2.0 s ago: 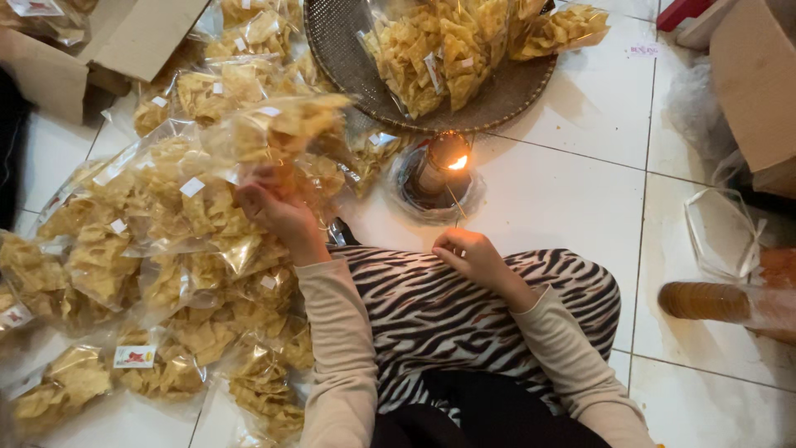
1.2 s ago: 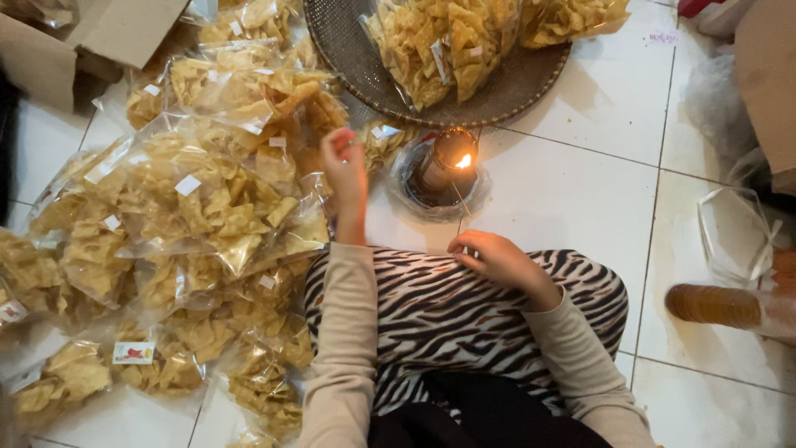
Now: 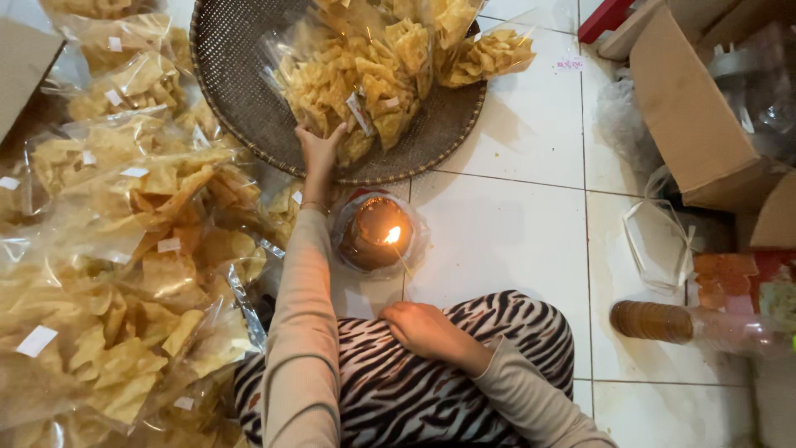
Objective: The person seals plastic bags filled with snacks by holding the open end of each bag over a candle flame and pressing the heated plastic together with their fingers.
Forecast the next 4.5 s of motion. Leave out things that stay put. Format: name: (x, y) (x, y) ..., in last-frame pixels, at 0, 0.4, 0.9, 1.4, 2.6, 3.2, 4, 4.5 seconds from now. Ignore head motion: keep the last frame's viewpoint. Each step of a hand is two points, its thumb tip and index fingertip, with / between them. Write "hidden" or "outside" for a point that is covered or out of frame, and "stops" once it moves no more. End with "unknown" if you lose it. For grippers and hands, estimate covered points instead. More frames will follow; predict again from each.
clear bag of yellow chips: (316, 90) (319, 93) (272, 78) (222, 239) (358, 373) (346, 374) (362, 383) (369, 339)
left hand: (347, 121)/(308, 116) (350, 128)/(318, 110) (306, 115)/(274, 87) (262, 236)/(203, 213) (383, 377)/(344, 310) (376, 354)/(344, 310) (349, 343)/(355, 332) (329, 306)/(334, 304)
right hand: (393, 326)/(383, 318) (391, 327)/(383, 319) (384, 328)/(377, 322) (368, 334)/(358, 312) (395, 329)/(374, 299) (379, 326)/(375, 317) (384, 317)/(384, 312) (407, 267)/(408, 279)

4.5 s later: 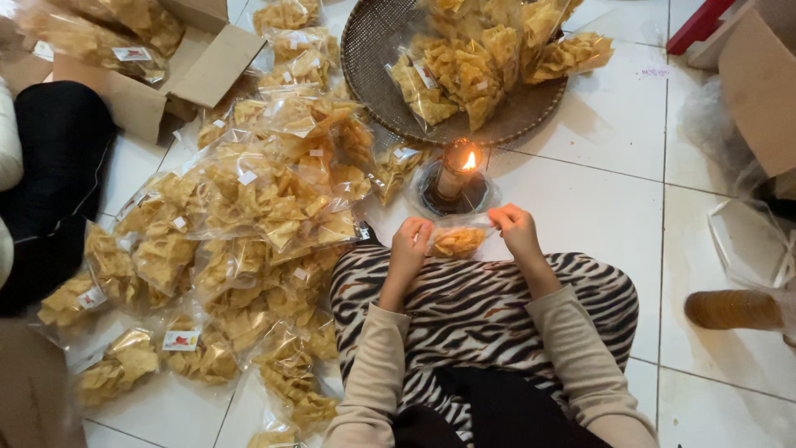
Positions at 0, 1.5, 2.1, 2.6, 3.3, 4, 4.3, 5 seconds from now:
clear bag of yellow chips: (458, 241) (495, 265) (467, 252) (461, 251) (462, 251) (471, 254) (475, 254) (481, 257)
left hand: (427, 223)/(430, 227) (475, 262)/(460, 250) (473, 196)/(475, 194) (454, 190)/(449, 193) (453, 191)/(444, 195) (462, 191)/(455, 193) (464, 191)/(459, 192) (468, 192)/(463, 194)
right hand: (491, 211)/(491, 224) (516, 256)/(532, 254) (490, 191)/(491, 192) (478, 192)/(478, 198) (478, 192)/(477, 197) (494, 198)/(497, 204) (501, 201)/(505, 207) (513, 211)/(515, 215)

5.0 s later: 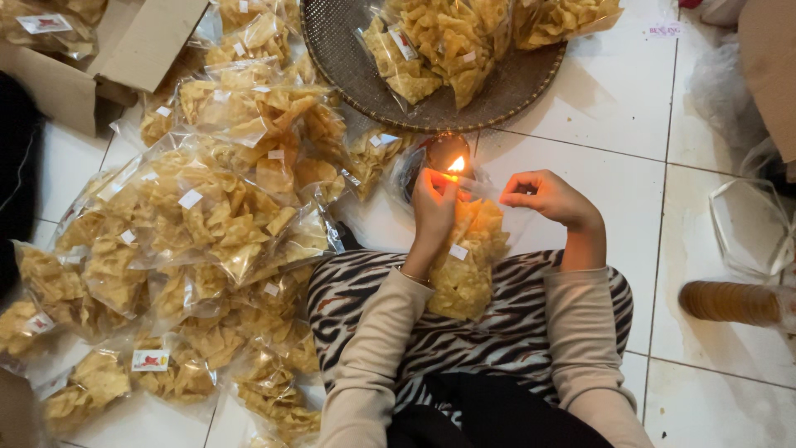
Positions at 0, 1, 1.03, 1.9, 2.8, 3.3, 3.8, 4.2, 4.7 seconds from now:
clear bag of yellow chips: (468, 254) (457, 250) (457, 250) (454, 250) (449, 249) (446, 250) (440, 251) stops
left hand: (454, 180)/(448, 182) (439, 178)/(433, 181) (438, 178)/(432, 181) (430, 174)/(425, 178) (421, 174)/(414, 178) (411, 175)/(405, 179) (404, 177)/(398, 180) (400, 177)/(396, 181) (397, 180)/(393, 183)
right hand: (505, 201)/(507, 204) (472, 181)/(470, 186) (472, 180)/(469, 186) (472, 178)/(472, 187) (469, 178)/(481, 185) (471, 178)/(479, 186) (468, 181)/(477, 185) stops

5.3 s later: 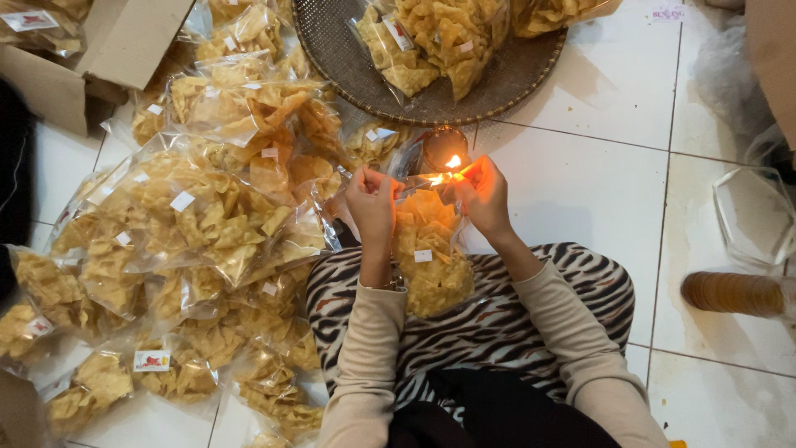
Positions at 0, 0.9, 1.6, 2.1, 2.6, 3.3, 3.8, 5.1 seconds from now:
clear bag of yellow chips: (432, 249) (447, 271) (225, 211) (136, 333) stops
round woven bamboo tray: (429, 27) (429, 27) (429, 27) (429, 27) (429, 27) (429, 27) outside outside
left hand: (391, 177)/(386, 182) (429, 206)/(420, 206) (178, 285)/(190, 281) (180, 249)/(194, 252) (384, 174)/(387, 180) (396, 171)/(399, 171) (391, 168)/(387, 169) (384, 166)/(380, 169)
right hand: (457, 176)/(465, 178) (506, 208)/(510, 202) (489, 224)/(493, 223) (484, 225)/(488, 225) (522, 171)/(517, 169) (495, 134)/(502, 100) (498, 119)/(508, 92) (485, 119)/(491, 104)

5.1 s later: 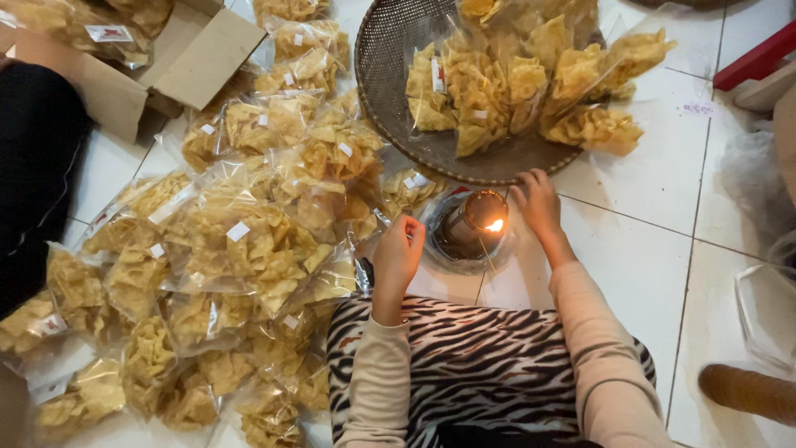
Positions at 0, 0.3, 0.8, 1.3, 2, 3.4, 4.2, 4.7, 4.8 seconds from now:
clear bag of yellow chips: (593, 129) (593, 129) (590, 152) (747, 299) outside (544, 414) (534, 369) (525, 375) (526, 375)
left hand: (423, 227)/(418, 228) (425, 226)/(420, 228) (427, 226)/(422, 227) (437, 241)/(424, 245) (484, 329)/(520, 279) (512, 332)/(520, 264) (509, 310)/(510, 262) (496, 267)/(499, 257) (497, 267)/(500, 257)
right hand: (514, 189)/(521, 176) (608, 162)/(645, 151) (623, 159)/(617, 162) (736, 195)/(724, 200) (660, 370)/(637, 364) (523, 302)/(538, 296) (506, 285)/(516, 282) (528, 272)/(527, 269) (527, 267)/(526, 265)

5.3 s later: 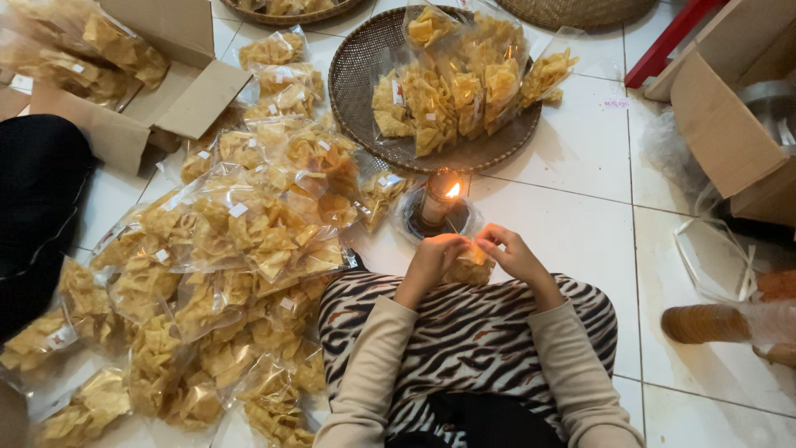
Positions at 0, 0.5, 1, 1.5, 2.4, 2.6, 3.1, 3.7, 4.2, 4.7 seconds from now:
left hand: (465, 247)/(466, 241) (453, 241)/(453, 239) (446, 246)/(445, 247) (475, 259)/(459, 244) (468, 257)/(454, 251) (451, 254)/(444, 251) (437, 251)/(428, 251) (437, 251)/(428, 262) (436, 249)/(428, 260) (450, 260)/(444, 253)
right hand: (480, 243)/(479, 245) (489, 234)/(495, 243) (491, 241)/(505, 257) (489, 249)/(500, 261) (487, 240)/(498, 251) (486, 238)/(492, 247) (489, 242)/(498, 255) (496, 243)/(504, 257) (484, 246)/(482, 243) (464, 257)/(463, 251)

